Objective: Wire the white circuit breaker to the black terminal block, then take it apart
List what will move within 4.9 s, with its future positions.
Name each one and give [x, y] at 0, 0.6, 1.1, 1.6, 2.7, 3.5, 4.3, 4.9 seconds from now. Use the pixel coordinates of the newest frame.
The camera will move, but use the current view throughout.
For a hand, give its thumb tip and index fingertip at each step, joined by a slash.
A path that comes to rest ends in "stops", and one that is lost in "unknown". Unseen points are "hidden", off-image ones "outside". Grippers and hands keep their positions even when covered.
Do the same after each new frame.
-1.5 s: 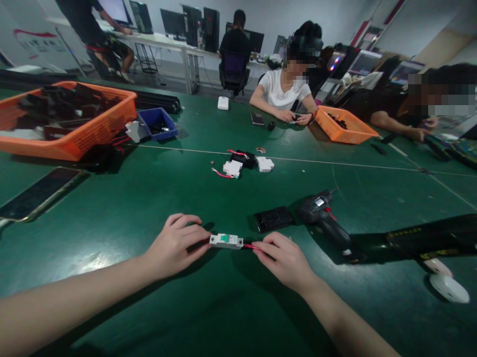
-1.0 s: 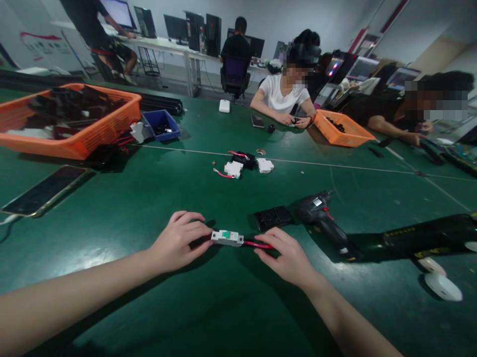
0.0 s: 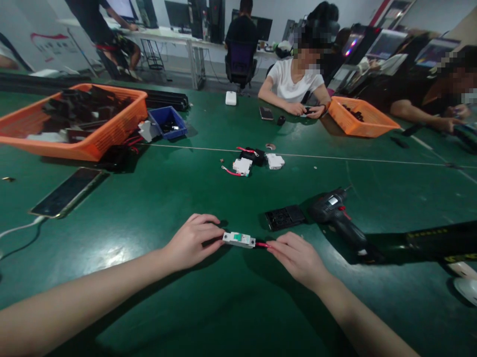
red wire with ring terminal: [262, 245] [260, 237] [261, 235] [259, 237] [269, 237] [269, 237] [263, 235] [263, 235]
red wire with ring terminal: hidden hidden hidden hidden [214, 223] [214, 226] [194, 224] [194, 224]
left hand: [221, 241]/[228, 236] [223, 245]/[227, 238] [223, 249]/[227, 240] [224, 250]/[227, 242] [224, 249]/[226, 236] [224, 250]/[228, 237] [268, 262]/[269, 255] [244, 256]/[244, 250]
right hand: [272, 250]/[266, 247] [272, 252]/[266, 247] [274, 257]/[268, 250] [273, 257]/[268, 252] [274, 259]/[269, 249] [274, 259]/[269, 250] [310, 251]/[294, 239] [305, 240]/[295, 233]

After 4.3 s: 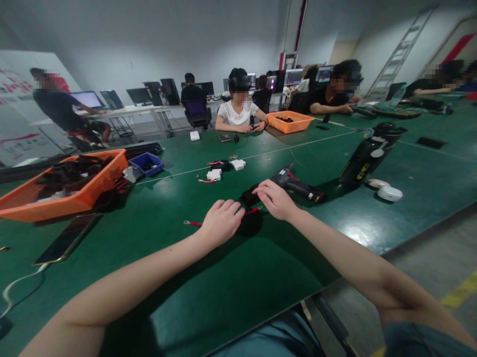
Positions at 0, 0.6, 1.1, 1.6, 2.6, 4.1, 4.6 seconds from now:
black cordless drill: [295, 184] [295, 184] [295, 184] [288, 181] [269, 183] [221, 224] [212, 227]
left hand: [241, 217]/[242, 214] [225, 221]/[226, 220] [222, 221]/[225, 221] [220, 223]/[225, 214] [218, 219]/[212, 216] stops
right hand: [259, 193]/[253, 195] [258, 191]/[254, 193] [270, 186]/[266, 179] [286, 189]/[295, 183] [267, 186]/[260, 195] [235, 216]/[238, 227] [235, 216]/[238, 229]

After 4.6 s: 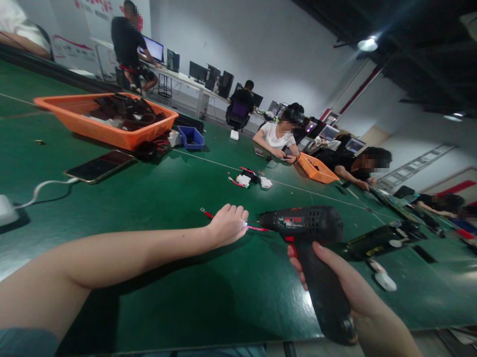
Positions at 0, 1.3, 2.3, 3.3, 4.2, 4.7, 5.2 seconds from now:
black cordless drill: [313, 248] [322, 211] [361, 245] stops
black terminal block: [274, 219] [274, 219] [274, 219] [276, 222] [285, 216] [277, 227] [284, 222]
left hand: [247, 226]/[241, 219] [250, 228]/[250, 217] [251, 230]/[256, 227] [247, 230]/[262, 227] stops
right hand: [305, 241]/[290, 250] [310, 212]/[313, 220] [299, 225]/[302, 211] [284, 227]/[285, 214] [300, 216]/[293, 214] [290, 223]/[285, 222] [297, 216]/[291, 224]

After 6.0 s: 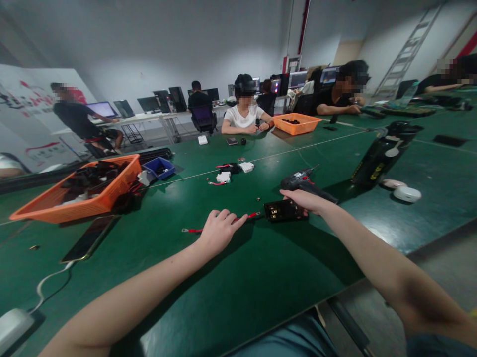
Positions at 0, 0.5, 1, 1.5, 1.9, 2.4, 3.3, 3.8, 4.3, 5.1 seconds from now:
black terminal block: [285, 210] [282, 215] [280, 215] [274, 215] [274, 215] [274, 215] [273, 214] [271, 215] stops
right hand: [279, 192]/[284, 206] [276, 196]/[280, 206] [274, 198]/[283, 207] [271, 197]/[278, 207] [270, 197]/[279, 207] [270, 197]/[277, 207] [271, 196]/[278, 206] [271, 196]/[276, 207] [269, 200]/[278, 209] [254, 202]/[253, 200]

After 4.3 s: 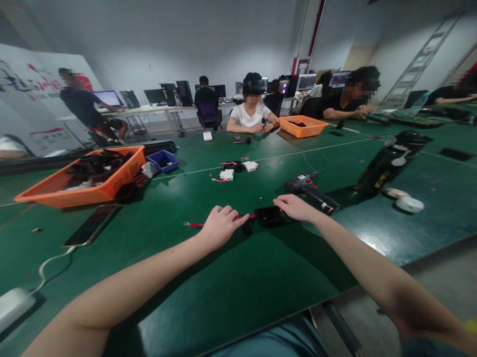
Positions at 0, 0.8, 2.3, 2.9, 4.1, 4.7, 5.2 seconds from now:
right hand: [272, 200]/[280, 210] [256, 201]/[255, 199] [264, 197]/[264, 196] [265, 197]/[263, 195] [264, 209]/[262, 209] [261, 210]/[259, 210] [265, 217]/[260, 209]

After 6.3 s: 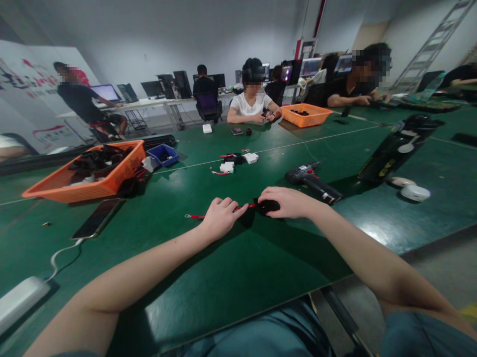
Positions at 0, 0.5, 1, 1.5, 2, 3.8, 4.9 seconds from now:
black cordless drill: [311, 181] [311, 181] [311, 181] [311, 181] [311, 181] [307, 188] [285, 196]
black terminal block: [268, 207] [268, 207] [267, 206] [267, 206] [267, 206] [256, 208] [256, 208]
right hand: [269, 213]/[260, 206] [268, 213]/[261, 204] [268, 213]/[260, 204] [268, 213]/[260, 204] [266, 215]/[258, 202] [305, 173]/[286, 199] [278, 194]/[274, 203]

